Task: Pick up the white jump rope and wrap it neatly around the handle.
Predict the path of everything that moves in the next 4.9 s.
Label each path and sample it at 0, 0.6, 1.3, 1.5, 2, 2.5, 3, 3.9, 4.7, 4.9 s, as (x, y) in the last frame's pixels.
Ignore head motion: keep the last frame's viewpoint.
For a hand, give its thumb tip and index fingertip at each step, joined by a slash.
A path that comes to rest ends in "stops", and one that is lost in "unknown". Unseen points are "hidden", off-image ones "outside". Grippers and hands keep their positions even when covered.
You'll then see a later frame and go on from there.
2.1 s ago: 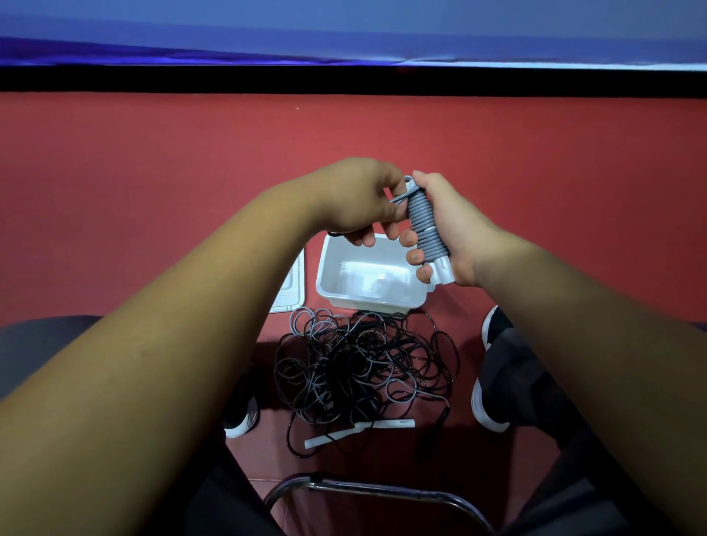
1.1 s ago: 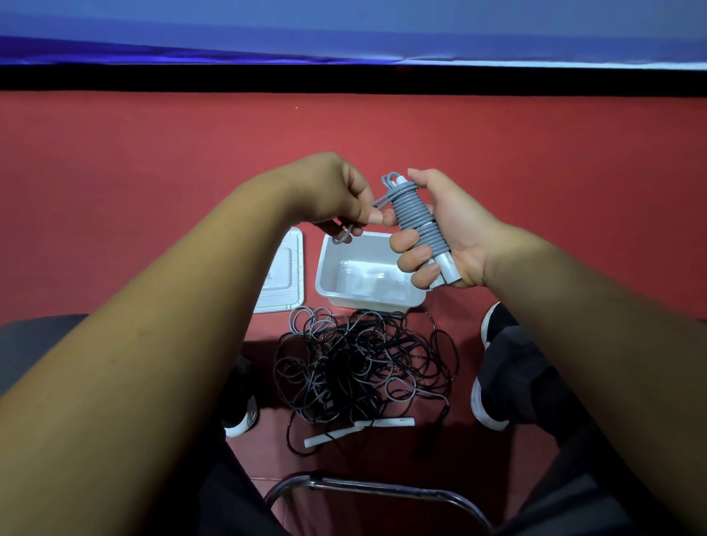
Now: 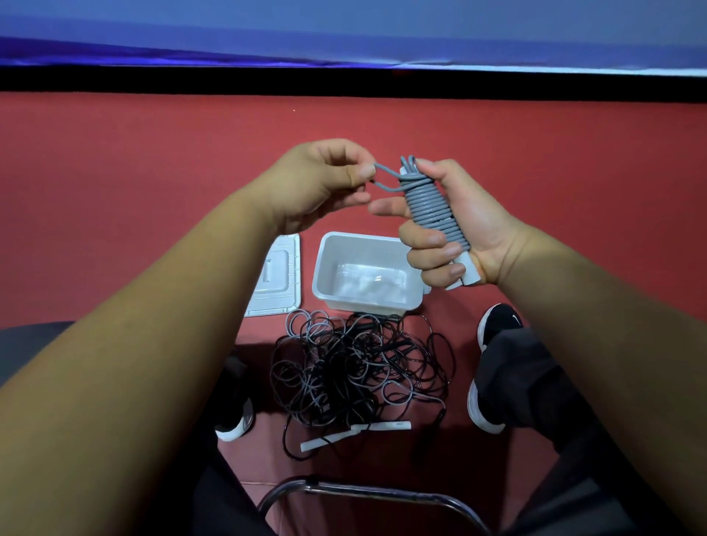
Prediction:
gray jump rope with white handles: (434, 219) (413, 226) (412, 225) (419, 223) (421, 230) (427, 222) (433, 214) (427, 236) (416, 228) (406, 219)
left hand: (370, 176)/(370, 171) (361, 150)/(355, 149) (367, 169)/(377, 167) (370, 195)/(393, 179) (381, 190)/(379, 185) (390, 184)/(388, 177) (392, 176)/(398, 168) (388, 191)/(390, 175) (373, 157)/(383, 160) (331, 134)/(341, 137)
right hand: (413, 168)/(369, 215) (395, 178)/(378, 222) (399, 179)/(394, 220) (407, 174)/(401, 218) (403, 180)/(399, 229) (400, 168)/(406, 222) (420, 157)/(416, 213) (409, 187)/(414, 232) (412, 177)/(404, 231) (403, 158)/(393, 222)

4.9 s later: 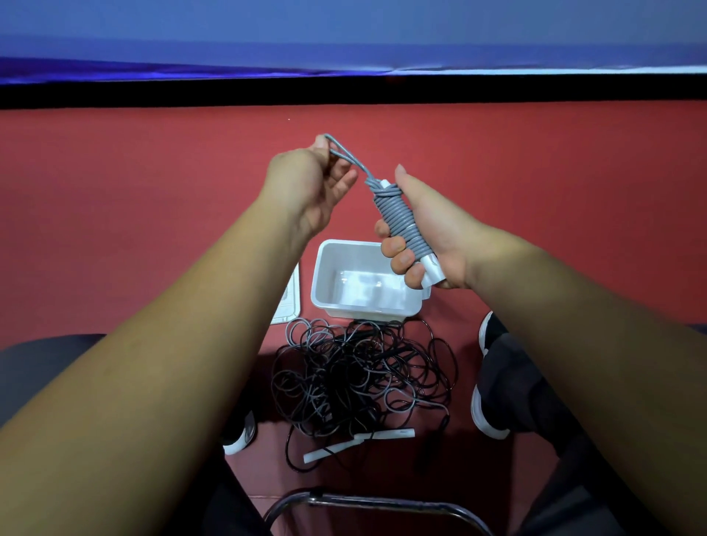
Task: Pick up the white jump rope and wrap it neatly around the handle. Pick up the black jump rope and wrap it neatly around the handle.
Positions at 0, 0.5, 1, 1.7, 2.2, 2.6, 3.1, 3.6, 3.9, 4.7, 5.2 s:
gray jump rope with white handles: (402, 227) (392, 245) (370, 252) (344, 277) (342, 286) stops
black jump rope: hidden hidden hidden hidden hidden hidden (322, 345) (311, 290) (293, 203) hidden hidden
left hand: (324, 145)/(334, 147) (338, 167)/(350, 172) (307, 202)/(317, 205) (304, 272)/(313, 274) (297, 300)/(305, 304) (305, 334)/(311, 337) (312, 323)/(314, 328) (291, 244)/(301, 230) outside unknown
right hand: (396, 167)/(388, 231) (380, 208)/(376, 248) (361, 235)/(361, 242) (352, 272)/(348, 273) (352, 288)/(346, 290) (345, 339)/(338, 347) (348, 331)/(342, 340) (334, 285)/(313, 244) (291, 212)/(262, 171) unknown

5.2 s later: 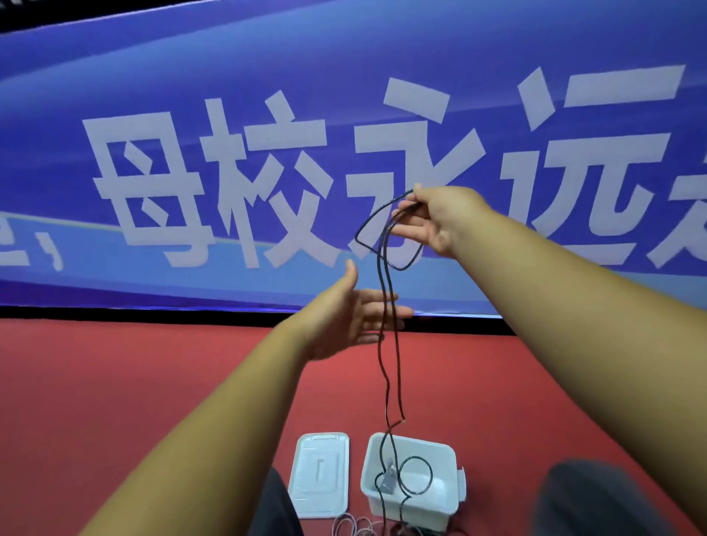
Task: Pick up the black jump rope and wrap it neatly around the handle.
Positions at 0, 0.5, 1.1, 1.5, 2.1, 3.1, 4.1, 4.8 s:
black jump rope: (389, 276) (406, 340) (397, 360) (406, 373) (407, 397) (417, 399) (420, 408) (435, 419)
left hand: (357, 263)/(393, 298) (388, 296)/(395, 298) (342, 274)/(352, 286) (371, 318)/(405, 352) (399, 365)/(406, 367) (393, 409)/(414, 408) (370, 360)/(375, 356) (425, 430)/(434, 427)
right hand: (416, 191)/(411, 200) (442, 261)/(414, 299) (389, 348)/(384, 353) (404, 306)/(399, 304) (445, 329)/(415, 354) (417, 370)/(415, 372) (402, 395)/(400, 397) (431, 383)/(424, 382)

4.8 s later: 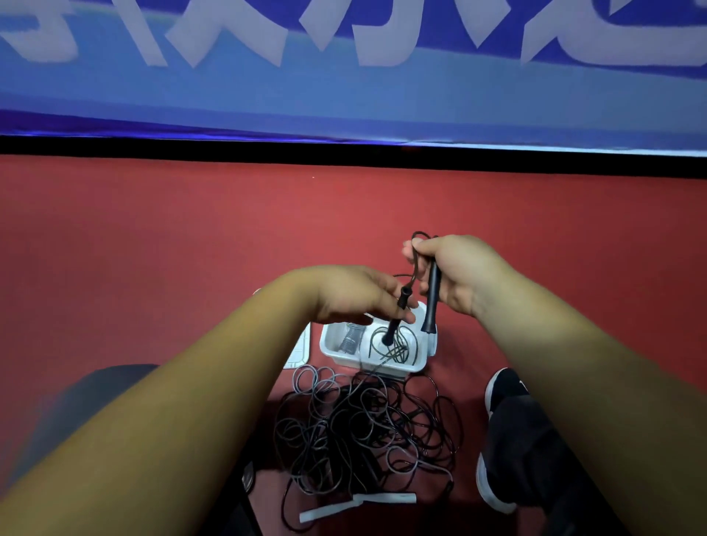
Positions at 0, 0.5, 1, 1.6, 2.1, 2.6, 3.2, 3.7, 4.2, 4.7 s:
black jump rope: (415, 301) (407, 290) (401, 296) (400, 296) (404, 291) (391, 266) (387, 263) (382, 256) (430, 220) (461, 214)
left hand: (399, 319)/(411, 310) (392, 274)/(388, 265) (365, 264)/(372, 265) (368, 251)/(367, 251) (369, 251)/(375, 252) (361, 256)/(359, 253) (378, 225)/(376, 230) (372, 214)/(360, 221) (386, 278)/(414, 274) (415, 240)/(412, 254)
right hand: (414, 249)/(403, 249) (414, 264)/(403, 267) (392, 262)/(387, 269) (385, 260)/(377, 270) (381, 257)/(375, 272) (391, 276)/(379, 271) (375, 268)/(359, 255) (367, 261)/(361, 257) (414, 202)/(406, 199) (444, 191)/(443, 193)

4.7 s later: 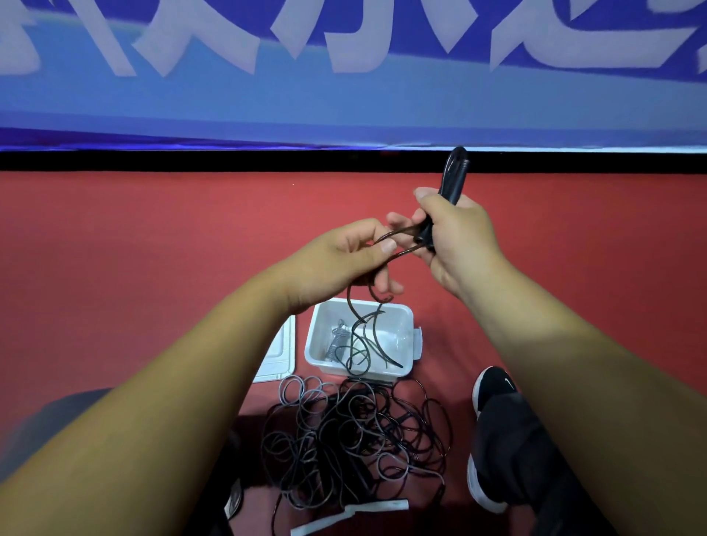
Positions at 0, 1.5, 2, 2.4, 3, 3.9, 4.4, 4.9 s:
black jump rope: (434, 219) (364, 257) (362, 254) (389, 226) (408, 215) (344, 285) (334, 321) (365, 273)
left hand: (390, 247)/(388, 260) (345, 210)/(356, 224) (346, 197)/(354, 217) (340, 205)/(336, 227) (327, 246)/(329, 248) (332, 261)/(346, 256) (352, 269)/(367, 253) (314, 273)/(333, 256)
right hand: (417, 196)/(416, 198) (342, 263)/(340, 275) (339, 262)/(333, 263) (368, 224)/(354, 233) (389, 194)/(372, 201) (350, 309)/(316, 322) (336, 348)/(356, 361) (359, 288)/(358, 287)

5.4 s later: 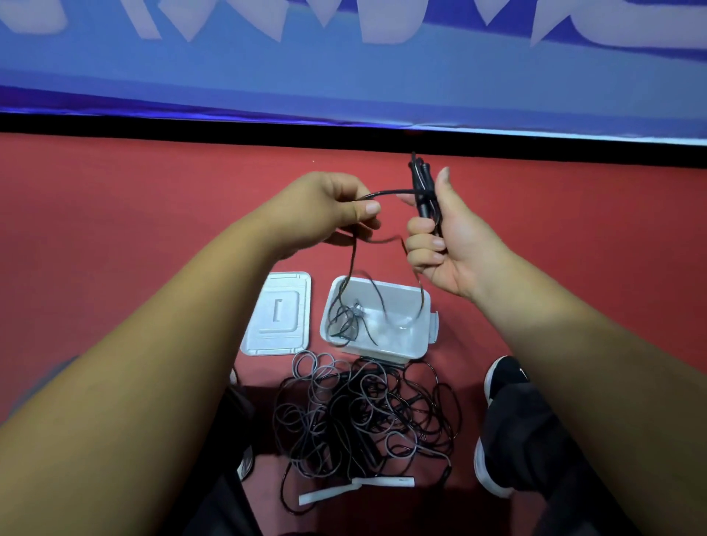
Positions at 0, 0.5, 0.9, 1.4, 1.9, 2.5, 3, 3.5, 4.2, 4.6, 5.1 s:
black jump rope: (421, 201) (436, 202) (431, 205) (431, 203) (424, 199) (390, 217) (398, 209) (422, 194) (369, 271) (372, 280) (398, 241)
left hand: (372, 210)/(369, 220) (359, 241)/(365, 239) (358, 252)/(358, 258) (360, 252)/(358, 261) (356, 244)/(368, 244) (376, 178)/(390, 175) (368, 170)/(375, 183) (376, 236)/(389, 229) (384, 240)/(389, 232) (383, 238)/(393, 229) (355, 251)/(373, 243)
right hand: (440, 166)/(402, 195) (429, 193)/(424, 190) (425, 200)/(423, 201) (425, 194)/(427, 201) (417, 198)/(414, 205) (383, 229)/(381, 225) (393, 221)/(386, 219) (422, 192)/(397, 191) (386, 309)/(379, 306) (380, 310)/(388, 303) (396, 262)/(390, 255)

